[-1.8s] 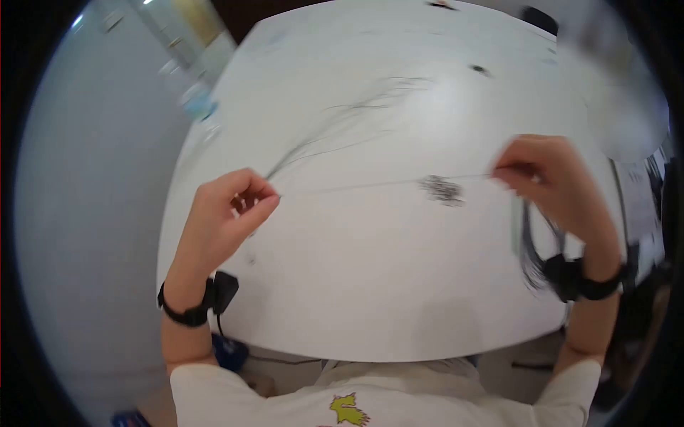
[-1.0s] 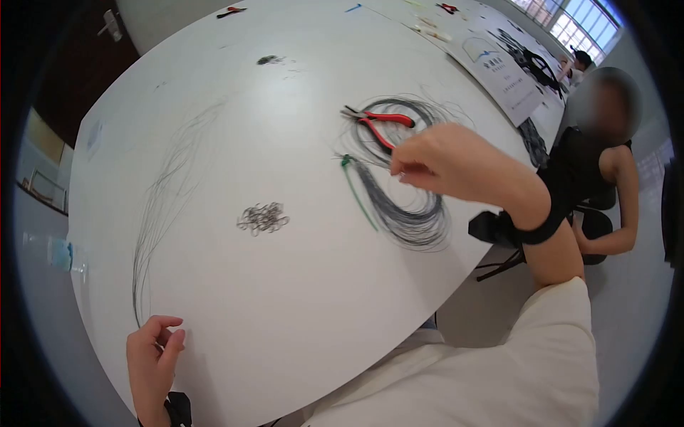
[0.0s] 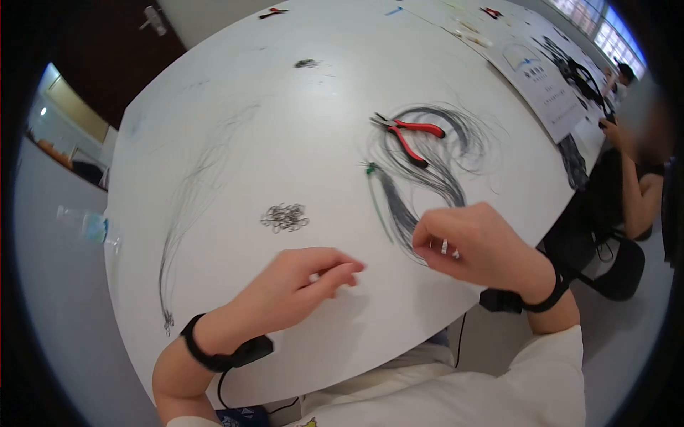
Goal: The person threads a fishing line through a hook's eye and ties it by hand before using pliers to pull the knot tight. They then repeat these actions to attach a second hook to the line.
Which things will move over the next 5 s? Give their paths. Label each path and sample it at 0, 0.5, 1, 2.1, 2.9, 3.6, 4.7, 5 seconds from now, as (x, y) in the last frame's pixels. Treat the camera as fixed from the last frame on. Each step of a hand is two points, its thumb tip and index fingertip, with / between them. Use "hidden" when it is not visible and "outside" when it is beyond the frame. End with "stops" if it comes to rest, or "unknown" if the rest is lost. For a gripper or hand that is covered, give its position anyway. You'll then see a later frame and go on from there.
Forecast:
single strand of fishing line: (415, 250) (355, 251) (262, 300) (210, 371) (259, 336) (253, 325) stops
left hand: (354, 270)/(362, 271) (311, 226)/(327, 234) unknown
right hand: (426, 255)/(429, 246) (390, 267)/(395, 261) (422, 226)/(427, 216) (299, 317)/(301, 316) (294, 244)/(306, 242) (294, 242)/(300, 240) stops

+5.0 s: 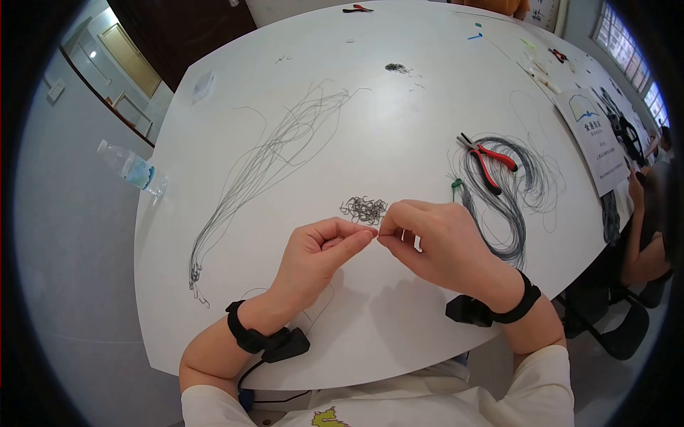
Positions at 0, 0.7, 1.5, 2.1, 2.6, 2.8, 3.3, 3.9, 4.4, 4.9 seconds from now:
single strand of fishing line: (323, 310) (310, 311) (307, 302) (310, 302) (314, 301) (315, 302) (314, 302) (310, 304) (310, 304) (316, 303)
small metal fishing hook: hidden hidden (379, 215) (353, 210) (351, 213) (354, 216) (352, 216) (349, 213) (359, 226) (348, 221)
left hand: (367, 233)/(374, 232) (345, 209)/(347, 219) (340, 204)/(343, 211) (343, 212)/(353, 222) (342, 211)/(352, 220) (345, 215)/(352, 223) (342, 212)/(358, 222) (342, 210)/(346, 221) (346, 216)/(352, 223) (344, 217)/(356, 225)
right hand: (388, 239)/(394, 233) (414, 218)/(414, 210) (386, 213)/(390, 210) (354, 207)/(357, 206) (356, 210)/(360, 209) (361, 214)/(365, 210) (360, 212)/(362, 209) (373, 208)/(373, 204) (373, 222)/(377, 220) (363, 220)/(365, 217)

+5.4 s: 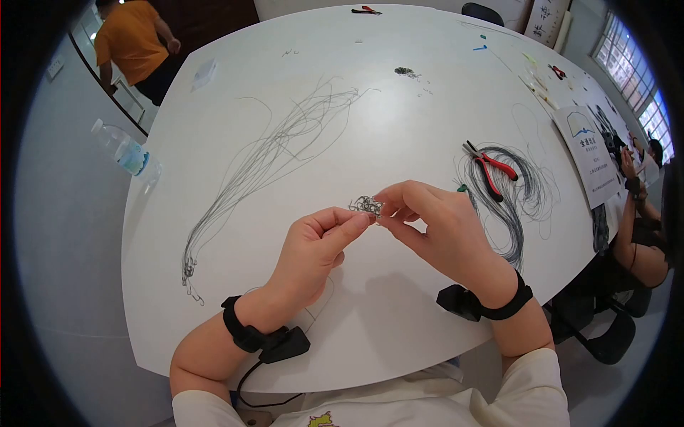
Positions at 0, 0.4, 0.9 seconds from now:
right hand: (385, 216)/(389, 208) (397, 216)/(400, 213) (383, 236)/(389, 216)

